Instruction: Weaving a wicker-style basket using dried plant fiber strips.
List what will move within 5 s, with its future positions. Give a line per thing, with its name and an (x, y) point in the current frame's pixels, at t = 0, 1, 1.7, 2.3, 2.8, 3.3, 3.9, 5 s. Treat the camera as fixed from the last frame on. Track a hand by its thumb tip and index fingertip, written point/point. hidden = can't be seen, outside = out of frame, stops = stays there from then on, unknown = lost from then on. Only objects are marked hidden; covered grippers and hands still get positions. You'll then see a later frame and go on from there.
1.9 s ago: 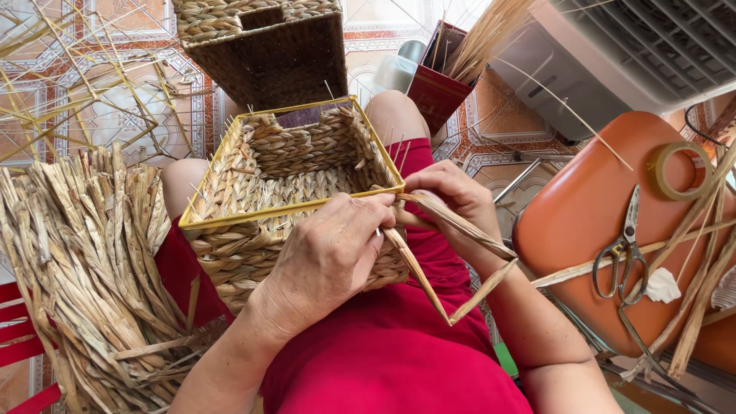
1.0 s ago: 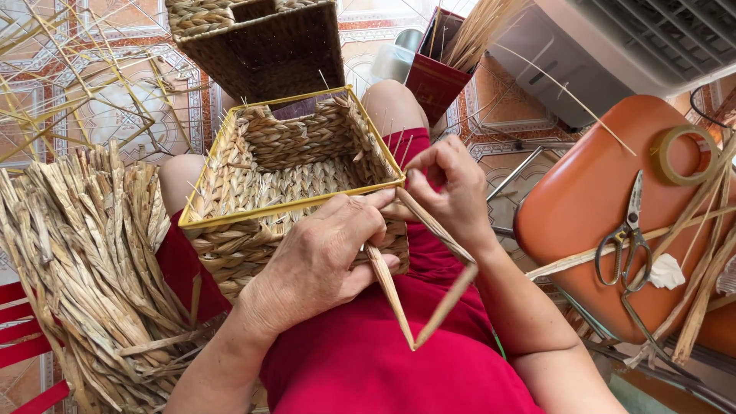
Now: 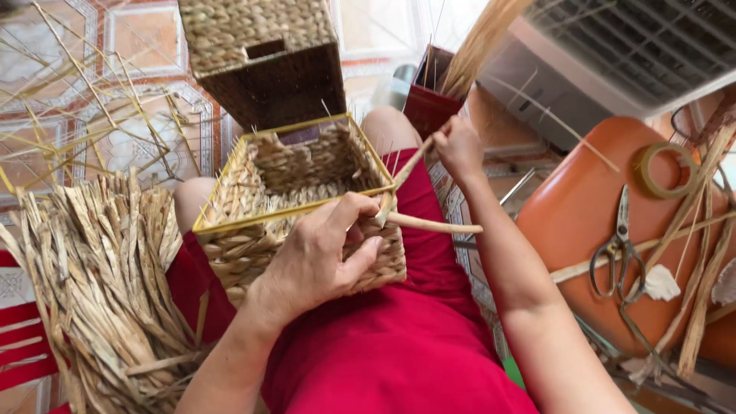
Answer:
woven basket with yellow wire frame: (297, 205) (317, 192) (292, 202) (337, 190) (337, 189) (311, 189) (308, 191) (321, 185)
grey-green dried fiber strip: (412, 163) (451, 164) (367, 160) (295, 210) (270, 225) (258, 230) (235, 230) (263, 227)
short tan fiber strip: (435, 225) (436, 195) (314, 130) (271, 177) (268, 191) (260, 210) (232, 180) (261, 190)
left hand: (378, 238)/(371, 211) (386, 181)/(404, 154) (287, 151)/(273, 130) (226, 185)/(210, 162) (241, 201)/(229, 191) (232, 207)/(224, 202) (223, 195)/(215, 193) (230, 195)/(233, 186)
right hand: (439, 128)/(445, 131) (462, 212)/(453, 193) (460, 139)/(454, 128) (446, 155)/(436, 148) (449, 168)/(443, 160) (411, 164)/(417, 143) (260, 193)/(256, 194) (304, 184)/(321, 179)

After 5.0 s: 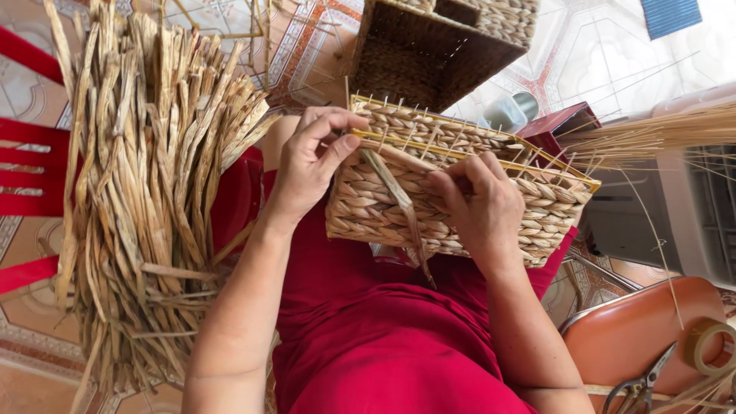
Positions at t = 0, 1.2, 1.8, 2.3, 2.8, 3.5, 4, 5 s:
grey-green dried fiber strip: (407, 209) (403, 211) (403, 211) (403, 211) (410, 208) (400, 212) (396, 210) (522, 190)
short tan fiber strip: (403, 159) (423, 166) (419, 166) (419, 166) (427, 160) (387, 150) hidden hidden
long tan fiber strip: hidden hidden (126, 77) (484, 243) (493, 228) (509, 203) (508, 199) (526, 224)
left hand: (358, 140)/(362, 132) (234, 153)/(227, 152) (155, 122)/(169, 110) (404, 218)/(407, 202) (383, 142)/(381, 135) (370, 161)/(366, 155) (374, 149)/(368, 141) (397, 136)/(389, 132)
right hand: (435, 174)/(455, 178) (483, 197)/(484, 196) (450, 204)/(449, 192) (704, 252)/(683, 244) (702, 281)/(718, 270) (391, 158)/(394, 136) (388, 152)/(394, 134) (413, 162)/(408, 158)

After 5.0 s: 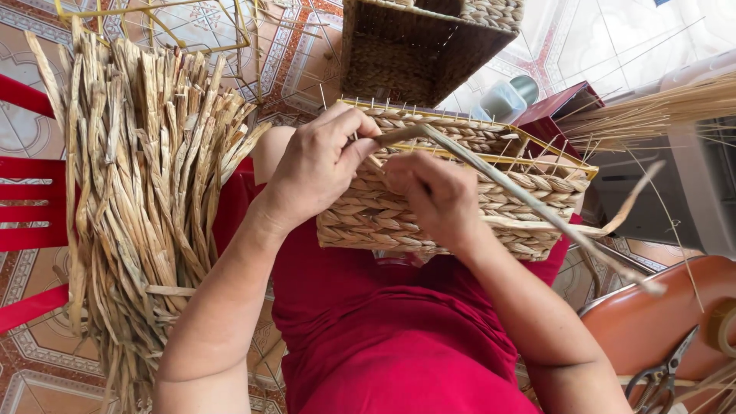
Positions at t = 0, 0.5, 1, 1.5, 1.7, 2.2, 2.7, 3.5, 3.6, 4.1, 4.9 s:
grey-green dried fiber strip: (512, 190) (496, 175) (515, 166) (425, 166) (413, 179) (440, 250) (440, 238) (456, 152) (445, 119) (457, 171) (525, 172)
long tan fiber strip: (517, 225) (472, 220) (522, 224) (540, 143) (529, 99) (592, 164) (546, 201) (545, 214) (535, 212) (482, 210) (529, 226)
left hand: (378, 142)/(370, 139) (393, 139)/(396, 136) (389, 140)/(382, 138) (406, 155)/(388, 150) (401, 150)/(392, 139) (403, 147)/(408, 149) (411, 158)/(409, 141) (410, 152)/(407, 148) (414, 143)/(408, 146) (434, 148)/(436, 145) (424, 151)/(418, 148)
right hand: (397, 169)/(390, 166) (451, 168)/(479, 164) (416, 195)/(436, 161) (440, 167)/(447, 152) (430, 169)/(436, 136) (437, 182)/(444, 141) (443, 180)/(446, 160) (444, 156)/(432, 130) (438, 157)/(436, 154) (477, 180)/(502, 183) (442, 179)/(429, 163)

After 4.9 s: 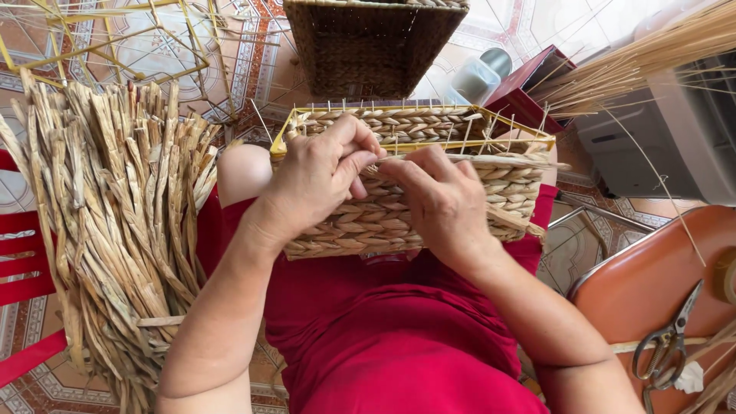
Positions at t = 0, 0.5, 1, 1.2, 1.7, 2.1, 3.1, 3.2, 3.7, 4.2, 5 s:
grey-green dried fiber strip: (477, 160) (515, 173) (436, 193) (465, 211) (446, 195) (457, 166) (407, 171) (399, 178) (395, 165) (400, 156) (411, 136)
long tan fiber strip: (492, 213) (504, 122) (537, 131) (529, 167) (493, 168) (478, 185) (485, 224) (486, 223) (485, 209) (492, 224) (481, 221)
left hand: (375, 153)/(371, 151) (381, 156)/(376, 150) (390, 151)/(390, 150) (406, 156)/(411, 153) (385, 157)/(384, 125) (410, 184)/(407, 168) (397, 193)/(389, 183) (404, 195)/(390, 177) (388, 171)/(391, 126) (424, 159)/(436, 143) (397, 158)/(391, 154)
right hand: (402, 177)/(384, 164) (428, 172)/(427, 162) (438, 167)/(445, 138) (457, 170)/(482, 162) (458, 217)/(472, 195) (497, 144)/(492, 131) (412, 165)/(394, 170) (417, 147)/(410, 144) (436, 155)/(421, 151) (458, 152)/(451, 156) (611, 61)/(602, 57)

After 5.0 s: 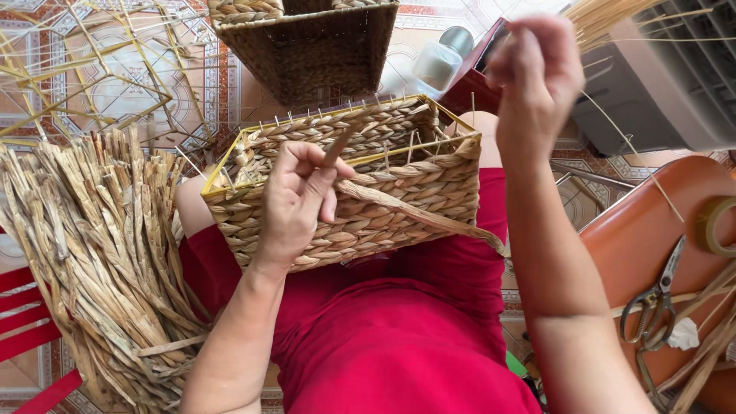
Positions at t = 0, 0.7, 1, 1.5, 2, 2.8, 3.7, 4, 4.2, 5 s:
woven basket with yellow wire frame: (347, 186) (340, 185) (339, 182) (338, 176) (335, 175) (330, 170) (330, 174) (329, 170) (332, 172) (332, 177)
grey-green dried fiber strip: (339, 144) (413, 181) (418, 180) (421, 164) (374, 152) (412, 186) (383, 122) (401, 134) (410, 148) (408, 153)
long tan fiber strip: (423, 215) (387, 195) (391, 197) (382, 200) (420, 97) (405, 158) (479, 184) (430, 186) (442, 186) (430, 64)
left hand: (329, 167)/(324, 163) (319, 188)/(325, 168) (304, 184)/(313, 160) (331, 176)/(352, 149) (337, 145)/(334, 137) (364, 142)/(364, 135) (360, 138)/(358, 134) (371, 139)/(373, 131) (375, 133)/(380, 127) (381, 136)/(372, 131)
right hand: (525, 33)/(516, 30) (403, 192)/(391, 180) (426, 176)/(412, 169) (405, 234)/(405, 204) (385, 143)/(382, 146) (415, 169)/(421, 145) (377, 144)/(381, 139) (414, 141)/(426, 114) (431, 149)/(455, 142) (409, 139)/(405, 126)

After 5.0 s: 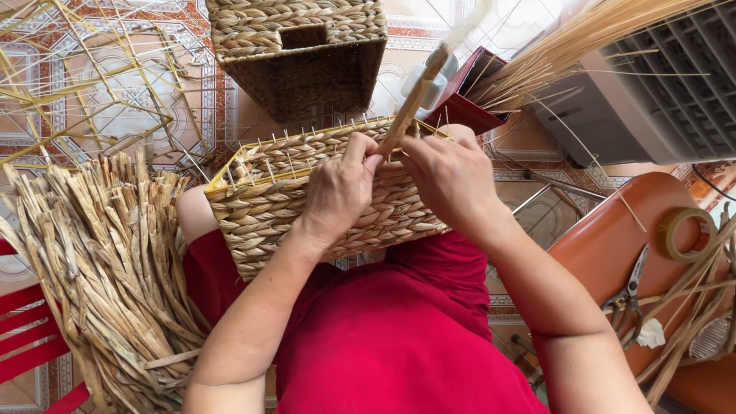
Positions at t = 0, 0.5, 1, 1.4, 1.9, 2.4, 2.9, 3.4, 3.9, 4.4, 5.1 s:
woven basket with yellow wire frame: (333, 195) (329, 192) (329, 191) (330, 190) (331, 194) (333, 191) (337, 191) (349, 195) (350, 204) (350, 205) (324, 203)
grey-green dried fiber strip: (404, 170) (403, 174) (417, 175) (407, 172) (403, 139) (425, 151) (418, 156) (438, 164) (439, 175) (438, 179) (417, 178)
long tan fiber strip: (423, 86) (483, 141) (429, 155) (447, 159) (410, 171) (432, 176) (433, 195) stops
brown dried fiber strip: hidden hidden hidden hidden hidden hidden hidden hidden (113, 298) (59, 292) (449, 234)
left hand: (379, 156)/(371, 151) (386, 150)/(387, 148) (372, 140)/(368, 125) (388, 155)/(392, 149) (399, 150)/(394, 149) (415, 154)/(419, 140) (356, 166)/(358, 151) (130, 286)/(122, 280) (122, 287)/(119, 291) (6, 271)/(23, 263) (417, 238)/(417, 229)
right hand: (406, 160)/(403, 148) (411, 169)/(420, 142) (439, 162)/(459, 156) (431, 187)/(434, 173) (417, 157)/(418, 141) (433, 150)/(448, 140) (441, 159)/(461, 156) (462, 165)/(471, 170) (464, 176)/(474, 180) (461, 177)/(472, 180) (468, 230)/(464, 218)

